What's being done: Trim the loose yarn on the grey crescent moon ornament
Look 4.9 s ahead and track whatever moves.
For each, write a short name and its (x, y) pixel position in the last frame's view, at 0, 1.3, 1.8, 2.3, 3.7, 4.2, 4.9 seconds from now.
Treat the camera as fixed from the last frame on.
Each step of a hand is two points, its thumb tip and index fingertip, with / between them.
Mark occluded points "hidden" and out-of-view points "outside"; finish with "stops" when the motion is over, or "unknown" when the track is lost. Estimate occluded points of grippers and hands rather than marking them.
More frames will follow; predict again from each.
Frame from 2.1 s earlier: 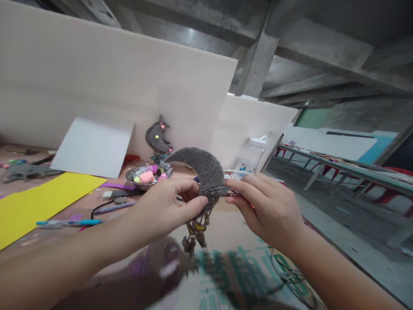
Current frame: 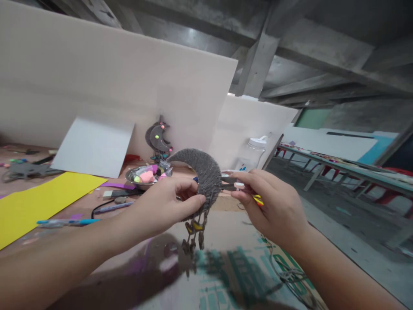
grey yarn-wrapped crescent moon ornament: (208, 173) (206, 189) (206, 190) (207, 189) (208, 183) (210, 186) (207, 182)
small metal thread snips: (236, 185) (235, 203) (234, 205) (234, 206) (237, 204) (244, 192) (246, 196)
left hand: (203, 197)/(192, 208) (196, 181)/(190, 204) (200, 184)/(195, 207) (201, 185)/(193, 206) (208, 194)/(193, 212) (211, 201)/(192, 214) (208, 196)/(196, 208)
right hand: (235, 191)/(230, 180) (216, 199)/(225, 215) (216, 200)/(220, 213) (216, 201)/(220, 213) (217, 198)/(220, 210) (221, 195)/(232, 208) (224, 194)/(221, 192)

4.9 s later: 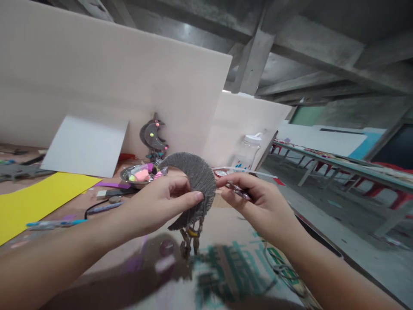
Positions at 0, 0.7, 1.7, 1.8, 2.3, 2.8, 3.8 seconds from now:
grey yarn-wrapped crescent moon ornament: (202, 179) (195, 174) (201, 176) stops
small metal thread snips: (240, 192) (232, 192) (228, 189) (228, 186) (227, 190) stops
left hand: (202, 193)/(191, 205) (196, 179)/(204, 188) (202, 190)/(194, 203) (202, 195)/(188, 209) (201, 197)/(188, 212) (200, 199)/(187, 215) (199, 198)/(184, 214)
right hand: (219, 190)/(215, 188) (224, 201)/(222, 181) (225, 196)/(220, 182) (224, 193)/(222, 180) (224, 195)/(222, 184) stops

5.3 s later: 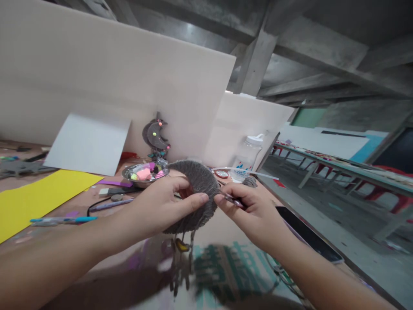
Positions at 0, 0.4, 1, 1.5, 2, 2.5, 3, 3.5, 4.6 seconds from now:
grey yarn-wrapped crescent moon ornament: (206, 186) (205, 191) (205, 193) (207, 194) (205, 191) (206, 194) (207, 197) (208, 190) (207, 183)
small metal thread snips: (234, 201) (232, 201) (229, 201) (230, 208) (233, 199) (240, 221) (235, 217) (224, 209) (235, 197)
left hand: (207, 194)/(192, 208) (202, 202)/(193, 214) (204, 185)/(185, 203) (207, 186)/(197, 207) (203, 183)/(182, 205) (204, 186)/(179, 207) (207, 191)/(183, 213) (207, 192)/(189, 213) (207, 191)/(196, 205)
right hand: (217, 196)/(227, 211) (215, 199)/(227, 214) (211, 204)/(213, 214) (208, 210)/(216, 222) (219, 204)/(214, 197) (224, 208)/(218, 200) (229, 208)/(220, 207) (205, 208)/(207, 205) (213, 195)/(214, 204)

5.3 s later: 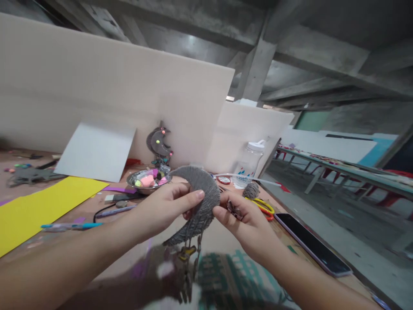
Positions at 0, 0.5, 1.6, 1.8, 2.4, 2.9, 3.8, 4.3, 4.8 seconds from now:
small metal thread snips: (235, 211) (234, 215) (237, 209) (237, 207) (239, 207) (235, 211) (229, 205) stops
left hand: (205, 194)/(193, 212) (210, 211)/(201, 220) (209, 200)/(193, 219) (209, 201)/(194, 207) (206, 211)/(213, 189) (210, 217)/(211, 188) (206, 215)/(216, 181) stops
right hand: (213, 207)/(214, 214) (210, 210)/(208, 210) (218, 212)/(218, 218) (219, 210)/(220, 215) (218, 206)/(220, 213) (214, 211)/(218, 218) (237, 205)/(226, 196) stops

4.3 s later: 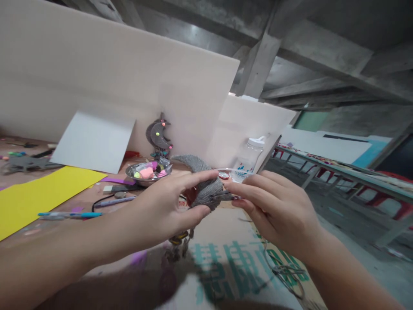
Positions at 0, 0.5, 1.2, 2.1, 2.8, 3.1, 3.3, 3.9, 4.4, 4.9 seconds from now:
grey yarn-wrapped crescent moon ornament: (208, 190) (207, 189) (208, 188) (209, 190) (209, 187) (209, 187) (208, 186) (207, 177) (213, 178) (211, 174)
small metal thread snips: (231, 196) (231, 195) (231, 194) (234, 196) (234, 195) (232, 197) (241, 186) (251, 200) (243, 200) (243, 195)
left hand: (209, 205)/(222, 172) (208, 203)/(221, 170) (209, 205)/(220, 171) (210, 208)/(222, 172) (211, 207)/(217, 170) (210, 205)/(217, 169) (208, 203)/(215, 167) (208, 194)/(209, 161) (207, 190)/(211, 166) (209, 188)/(204, 194)
right hand: (238, 198)/(227, 187) (240, 196)/(227, 187) (240, 195)/(228, 187) (238, 197)/(226, 190) (239, 198)/(227, 188) (236, 199)/(226, 191) (244, 192)/(235, 180) (227, 194)/(222, 195) (221, 194)/(223, 201) (222, 190)/(220, 195)

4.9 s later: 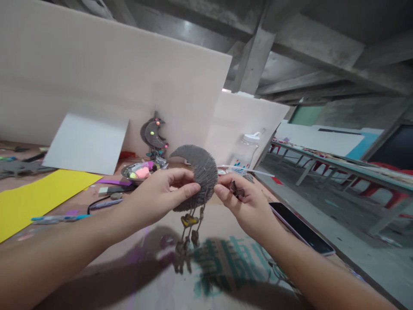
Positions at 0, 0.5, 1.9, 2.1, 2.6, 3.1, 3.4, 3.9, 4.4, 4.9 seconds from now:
grey yarn-wrapped crescent moon ornament: (205, 171) (192, 179) (202, 177) (206, 173) (203, 178) (202, 176) (201, 177) (201, 176) (200, 172) (201, 172)
small metal thread snips: (236, 190) (226, 209) (232, 200) (234, 199) (242, 191) (234, 199) (238, 199) (238, 201) (278, 184) (240, 187)
left hand: (202, 185)/(198, 191) (202, 185)/(182, 199) (194, 183)/(188, 192) (194, 182)/(190, 188) (200, 185)/(189, 197) (201, 184)/(189, 197) (200, 181)/(190, 195) (199, 182)/(190, 194) stops
right hand: (215, 186)/(214, 192) (206, 205)/(204, 207) (211, 194)/(214, 204) (214, 192)/(214, 200) (217, 187)/(215, 199) (209, 197)/(211, 201) (210, 193)/(206, 201) (211, 194)/(209, 202) (241, 175)/(244, 195) (216, 183)/(212, 187)

